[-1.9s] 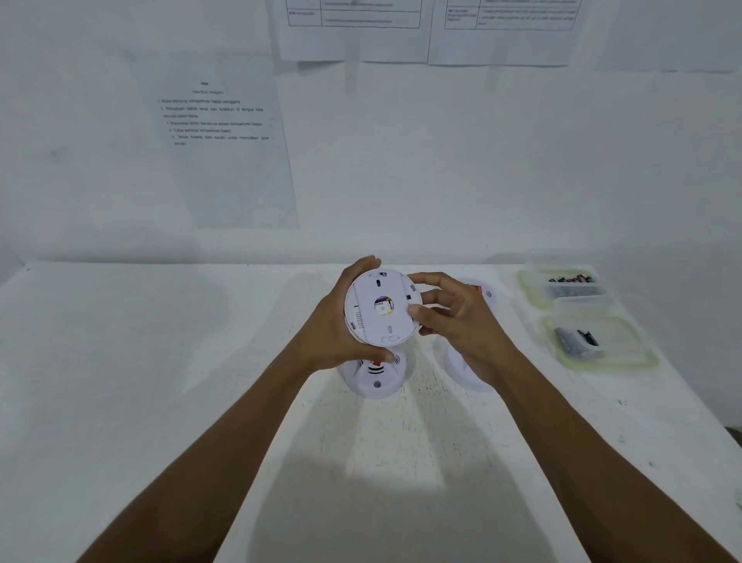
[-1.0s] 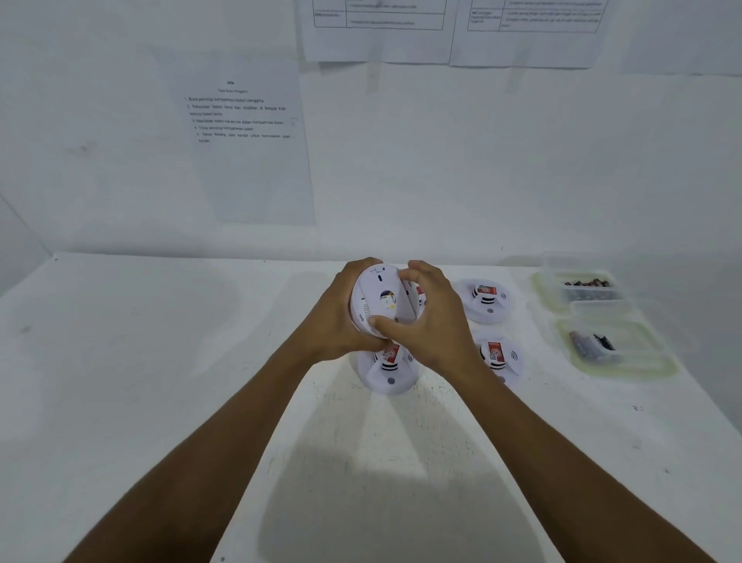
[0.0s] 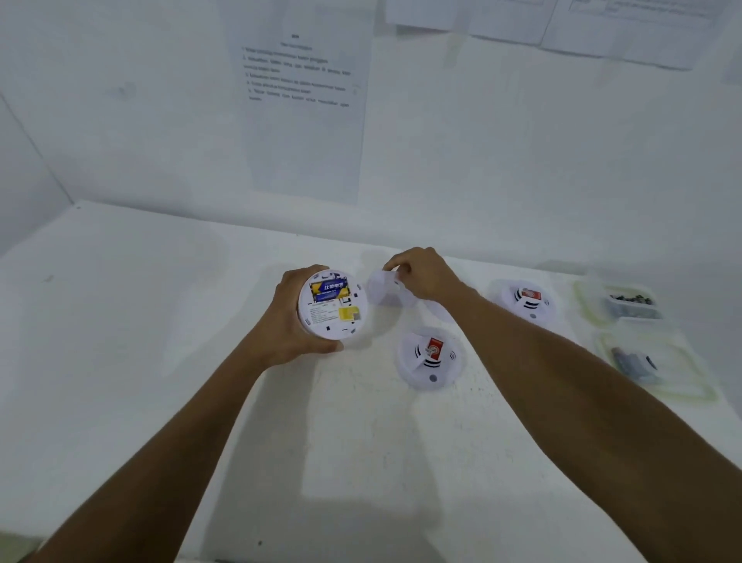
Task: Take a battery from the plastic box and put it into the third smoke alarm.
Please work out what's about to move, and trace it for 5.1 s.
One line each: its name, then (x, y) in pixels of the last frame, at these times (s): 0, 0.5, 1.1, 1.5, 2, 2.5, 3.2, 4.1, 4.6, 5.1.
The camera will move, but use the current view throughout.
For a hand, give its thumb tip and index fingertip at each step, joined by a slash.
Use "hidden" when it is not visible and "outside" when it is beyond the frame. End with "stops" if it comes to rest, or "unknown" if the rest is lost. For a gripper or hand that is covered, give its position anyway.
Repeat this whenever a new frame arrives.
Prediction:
white round smoke alarm: (333, 304) (395, 295) (563, 316) (623, 329) (650, 337) (656, 336) (670, 334) (639, 324) (656, 321) (636, 301)
blue and yellow battery: (328, 286) (394, 277) (587, 295) (658, 314) (691, 302) (663, 364) hidden (665, 365) stops
blue and yellow battery: (330, 295) (394, 286) (555, 310) (663, 326) (686, 334) (692, 331) (706, 331) (734, 341) (732, 355) (730, 367)
left hand: (350, 344)/(346, 273) (407, 338)/(401, 271) (572, 358)/(568, 281) (643, 371)/(625, 301) (667, 381)/(647, 306) (667, 378)/(652, 302) (688, 372)/(668, 301) (652, 368)/(628, 293) (664, 360)/(656, 290) (648, 341)/(629, 272)
right hand: (409, 270)/(388, 275) (408, 279)/(407, 267) (568, 295)/(600, 281) (647, 318)/(659, 301) (689, 307)/(688, 299) (663, 355)/(663, 354) (694, 330)/(686, 324) (710, 325)/(715, 321) (671, 351)/(670, 351) (633, 289)/(622, 289)

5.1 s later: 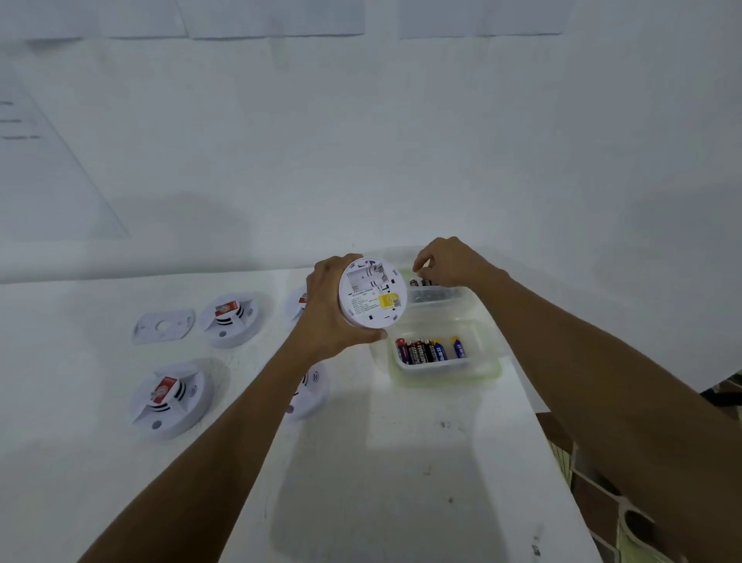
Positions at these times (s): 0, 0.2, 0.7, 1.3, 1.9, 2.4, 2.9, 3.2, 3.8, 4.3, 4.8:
white round smoke alarm: (372, 293) (369, 292) (373, 290) (384, 295) (374, 288) (363, 280) (368, 286) (378, 298) (344, 330) (168, 347) (8, 353)
black battery: hidden hidden (410, 253) (381, 284) (371, 277) (360, 270) (366, 276) (372, 290) (266, 314) (165, 337) (6, 342)
black battery: hidden hidden hidden hidden hidden hidden (410, 263) (378, 279) (342, 311) (160, 325) (2, 332)
left hand: (388, 334)/(363, 261) (384, 331)/(359, 262) (390, 332)/(366, 260) (407, 332)/(382, 262) (390, 329)/(368, 255) (377, 319)/(354, 251) (382, 327)/(358, 254) (395, 341)/(372, 265) (365, 372)/(339, 291) (181, 398)/(172, 306) (24, 402)/(7, 313)
right hand: (421, 271)/(416, 272) (411, 282)/(409, 280) (416, 239)/(423, 238) (400, 286)/(398, 276) (408, 262)/(398, 258) (426, 282)/(423, 279) (414, 251)/(413, 247) (385, 273)/(389, 271) (318, 311)/(350, 273) (191, 319)/(202, 289) (146, 350)/(141, 315)

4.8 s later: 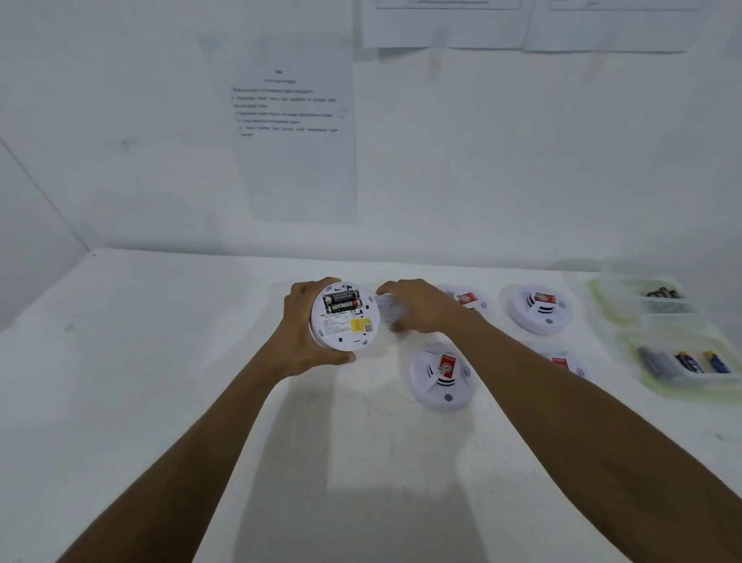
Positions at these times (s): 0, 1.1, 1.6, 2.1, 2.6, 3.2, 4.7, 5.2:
white round smoke alarm: (344, 316) (396, 305) (407, 308) (409, 312) (401, 299) stops
white oval mounting plate: (390, 308) (403, 302) (410, 305) (407, 307) hidden hidden hidden hidden
left hand: (356, 361)/(344, 281) (420, 336)/(402, 286) (431, 342)/(406, 285) (441, 338)/(426, 282) (425, 332)/(394, 269) (395, 305)/(386, 275) (399, 307)/(391, 277) (393, 307)/(388, 279)
right hand: (395, 329)/(382, 296) (390, 309)/(406, 293) (399, 306)/(414, 276) (398, 297)/(419, 282) (407, 293)/(409, 282) (416, 323)/(427, 287) (410, 317)/(424, 281) (420, 308)/(419, 284)

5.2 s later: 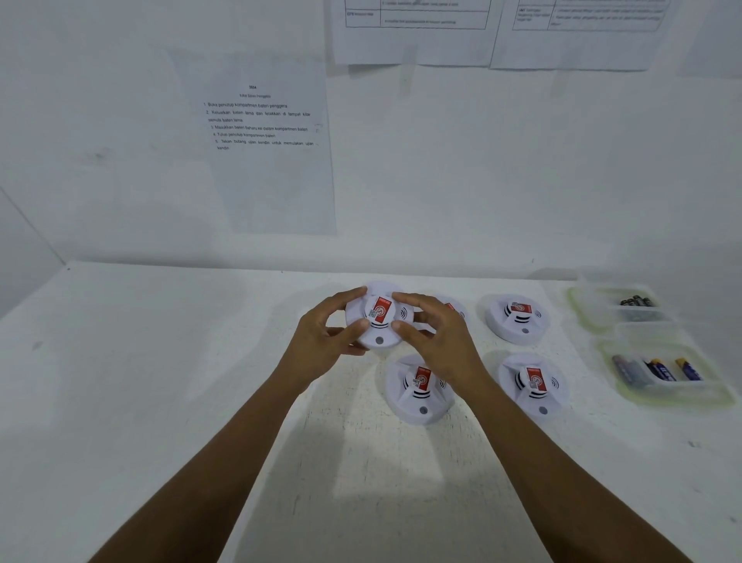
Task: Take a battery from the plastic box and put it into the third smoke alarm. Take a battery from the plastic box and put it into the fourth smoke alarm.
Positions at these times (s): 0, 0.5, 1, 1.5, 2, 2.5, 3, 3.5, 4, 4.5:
white round smoke alarm: (379, 313) (377, 316) (379, 315) (381, 314) (381, 315) (380, 316) (379, 314) (373, 322) (366, 312) (361, 313)
left hand: (367, 320)/(363, 291) (365, 322)/(362, 293) (367, 321)/(364, 293) (367, 321)/(364, 292) (366, 321)/(364, 293) (366, 322)/(364, 294) (367, 323)/(364, 294) (368, 331)/(365, 301) (361, 313)/(356, 294) (430, 331)/(420, 297)
right hand: (394, 320)/(394, 296) (392, 323)/(393, 297) (393, 321)/(395, 297) (393, 321)/(396, 296) (394, 321)/(396, 296) (394, 321)/(396, 297) (393, 320)/(394, 296) (386, 327)/(386, 302) (435, 308)/(426, 292) (465, 312)/(458, 297)

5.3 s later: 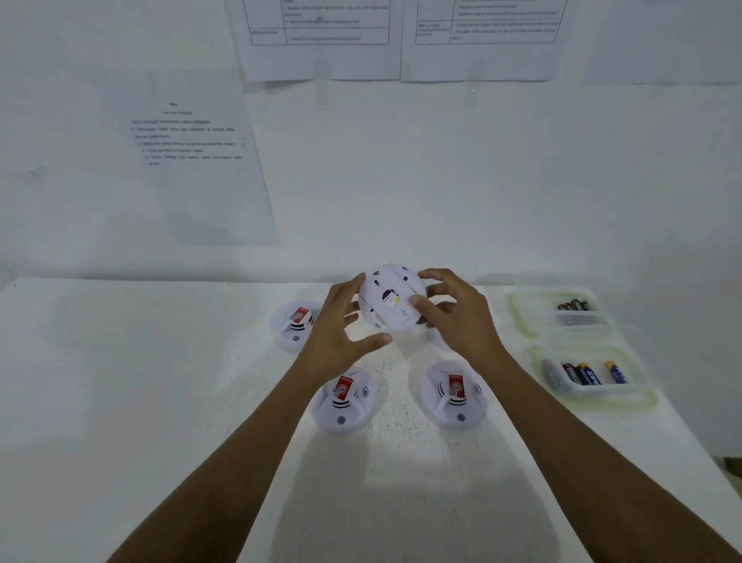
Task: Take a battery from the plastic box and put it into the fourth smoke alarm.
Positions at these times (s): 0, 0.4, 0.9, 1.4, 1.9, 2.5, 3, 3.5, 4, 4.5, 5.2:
white round smoke alarm: (392, 298) (385, 320) (372, 343) (366, 345) (341, 327) (290, 327) (323, 324) (351, 326) (323, 328) (436, 340) outside
white oval mounting plate: (392, 297) (389, 307) (386, 319) (381, 316) (369, 298) (383, 333) (395, 329) stops
blue and yellow battery: hidden hidden hidden hidden (339, 300) (308, 301) (338, 298) (368, 293) (351, 294) (477, 316) (614, 373)
blue and yellow battery: hidden hidden hidden hidden (343, 308) (311, 310) (340, 308) (350, 306) (361, 304) (420, 309) (565, 339)
left hand: (392, 333)/(367, 279) (399, 350)/(372, 275) (399, 363)/(380, 289) (392, 355)/(375, 290) (370, 351)/(352, 296) (333, 358)/(312, 291) (361, 354)/(339, 290) (384, 326)/(364, 297) (378, 349)/(357, 287) (438, 363)/(421, 289) (576, 397)/(555, 317)
right hand: (413, 294)/(419, 276) (405, 316)/(414, 288) (388, 321)/(401, 297) (364, 337)/(390, 285) (385, 306)/(376, 290) (383, 323)/(378, 310) (363, 298)/(363, 277) (348, 294)/(371, 252) (343, 303)/(345, 288) (478, 308)/(473, 297) (621, 348)/(602, 357)

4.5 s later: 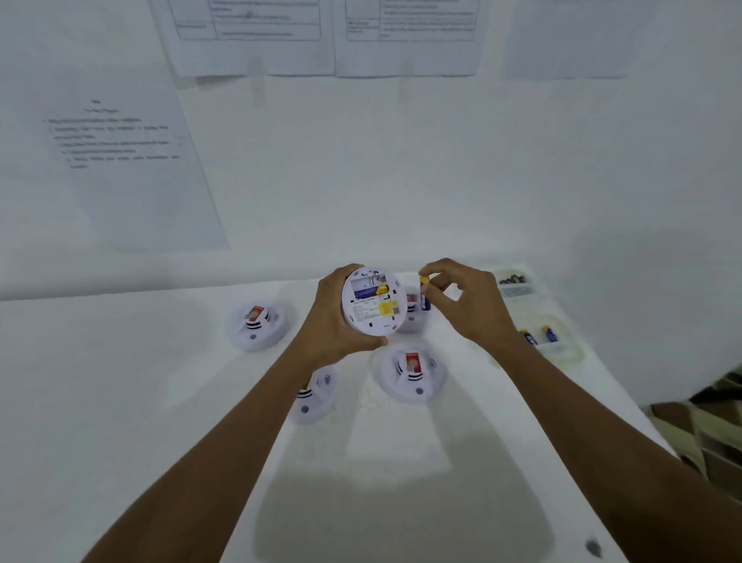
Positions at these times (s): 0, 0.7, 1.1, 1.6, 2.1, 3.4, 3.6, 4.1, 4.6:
white round smoke alarm: (374, 301) (499, 315) (510, 310) (511, 310) (518, 306) (511, 305) (514, 300) (498, 285) (481, 281)
blue and yellow battery: (424, 294) (548, 335) stops
blue and yellow battery: (371, 291) (502, 306) (515, 302) (512, 300) (518, 297) (558, 323) (557, 333) stops
left hand: (392, 341)/(371, 273) (516, 357)/(493, 288) (534, 343)/(510, 281) (532, 336)/(504, 281) (541, 333)/(509, 277) (528, 343)/(500, 278) (532, 336)/(504, 273) (511, 323)/(489, 259) (497, 315)/(471, 259)
right hand: (425, 286)/(420, 277) (552, 312)/(538, 322) (530, 299)/(521, 298) (531, 295)/(519, 293) (532, 296)/(525, 293) (549, 309)/(553, 308) (544, 320)/(552, 323) (523, 269)/(522, 269) (503, 281)/(496, 276)

